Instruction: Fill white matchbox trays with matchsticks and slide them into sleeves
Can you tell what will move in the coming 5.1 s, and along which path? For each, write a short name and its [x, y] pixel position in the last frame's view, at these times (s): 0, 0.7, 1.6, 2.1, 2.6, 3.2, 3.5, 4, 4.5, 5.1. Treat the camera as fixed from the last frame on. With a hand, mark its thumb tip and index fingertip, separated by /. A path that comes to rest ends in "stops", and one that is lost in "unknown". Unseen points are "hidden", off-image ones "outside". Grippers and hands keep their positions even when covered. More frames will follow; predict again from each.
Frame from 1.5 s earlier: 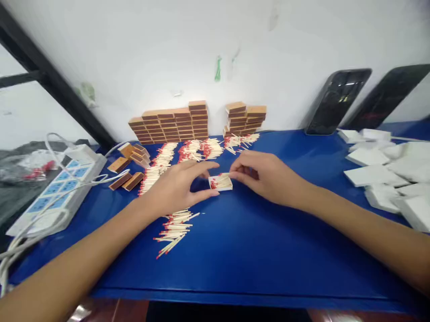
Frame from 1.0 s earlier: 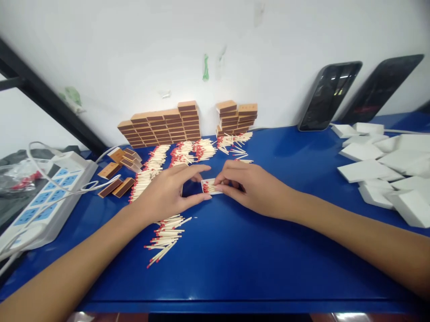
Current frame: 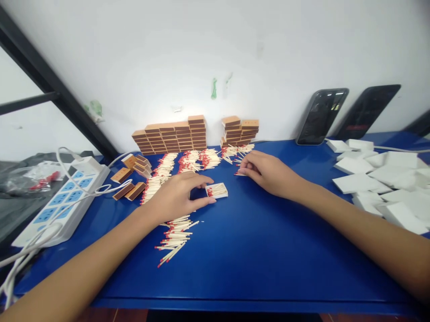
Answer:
right hand: [240, 170]/[243, 172] [236, 178]/[237, 179] stops

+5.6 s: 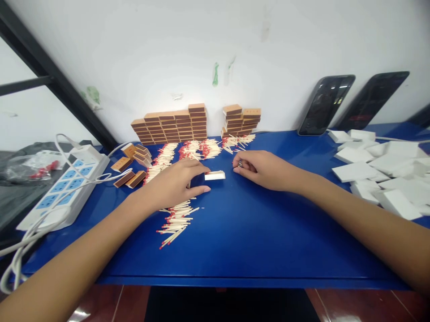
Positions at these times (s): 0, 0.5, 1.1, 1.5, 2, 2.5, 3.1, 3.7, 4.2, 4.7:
white tray filled with matches: [215, 175] [215, 176] [216, 176] [216, 175] [216, 177] [217, 179] [215, 178] [216, 180] [215, 178] [219, 183]
red-tipped matchstick: hidden hidden hidden hidden hidden [237, 168] [238, 164] [218, 177] hidden hidden
red-tipped matchstick: hidden hidden hidden hidden hidden hidden [241, 173] [239, 175] [238, 176] [218, 180]
left hand: [210, 188]/[212, 174] [210, 189]/[212, 174] [209, 191]/[211, 173] [210, 191]/[212, 173] [212, 187]/[212, 175] [213, 185]/[213, 176] [214, 187]/[211, 173] [215, 190]/[209, 178] [213, 188]/[208, 177] [218, 194]/[214, 181]
right hand: [236, 170]/[237, 171] [236, 170]/[237, 171] [237, 171]/[238, 171] [237, 171]/[238, 170] [237, 170]/[238, 171] [236, 168]/[245, 170] [235, 169]/[244, 171] [227, 176]/[223, 180] [239, 174]/[247, 177] [225, 179]/[225, 183]

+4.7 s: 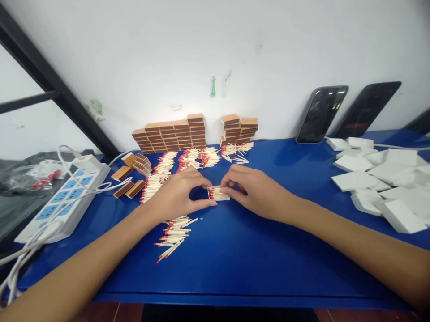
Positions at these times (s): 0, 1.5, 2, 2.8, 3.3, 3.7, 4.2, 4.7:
white tray filled with matches: [218, 193] [222, 198] [219, 198] [220, 171] [222, 171] [221, 171] [220, 176] [218, 173]
brown matchbox sleeve: hidden [136, 163] [139, 171] [187, 172] [197, 175] [198, 173] [200, 175] [204, 175]
left hand: [218, 204]/[213, 191] [137, 161]/[144, 157] [143, 171]/[146, 168] [194, 179]/[194, 165] [202, 184]/[202, 167] [204, 184]/[203, 166] [206, 185]/[205, 167] [207, 190]/[208, 167]
right hand: [224, 189]/[225, 192] [233, 184]/[218, 184] [230, 202]/[212, 194] [226, 178]/[228, 170] [225, 179]/[232, 172] [226, 181]/[232, 173] [226, 184]/[224, 172] [222, 180]/[219, 167]

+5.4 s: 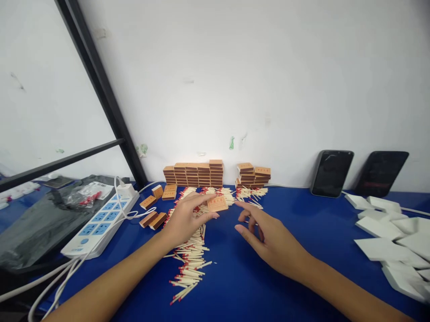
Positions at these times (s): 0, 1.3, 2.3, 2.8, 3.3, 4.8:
brown matchbox sleeve: [217, 204] [167, 165] stops
empty white matchbox tray: [380, 250] [380, 250] [380, 250] [377, 248] [310, 224] [248, 235]
left hand: [220, 216]/[218, 195] [170, 170]/[168, 161] [203, 204]/[203, 199] [205, 205]/[204, 204] [206, 208]/[208, 204] [219, 222]/[216, 213]
right hand: [238, 224]/[233, 198] [240, 231]/[234, 233] [347, 222]/[362, 222] [358, 239]/[372, 240] [304, 229]/[318, 225] [260, 180]/[258, 173]

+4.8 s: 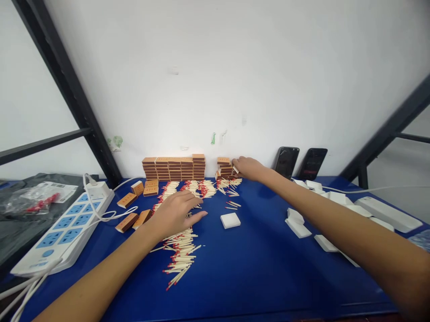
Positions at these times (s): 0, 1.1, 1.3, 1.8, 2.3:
stack of brown matchboxes: [239, 167] [256, 181] stops
stack of brown matchboxes: [224, 165] [224, 165] [224, 165] [225, 164] [276, 172]
right hand: [236, 174]/[235, 168] [240, 173]/[241, 161] [227, 171]/[220, 157] [225, 169]/[220, 159] [268, 181]/[271, 169]

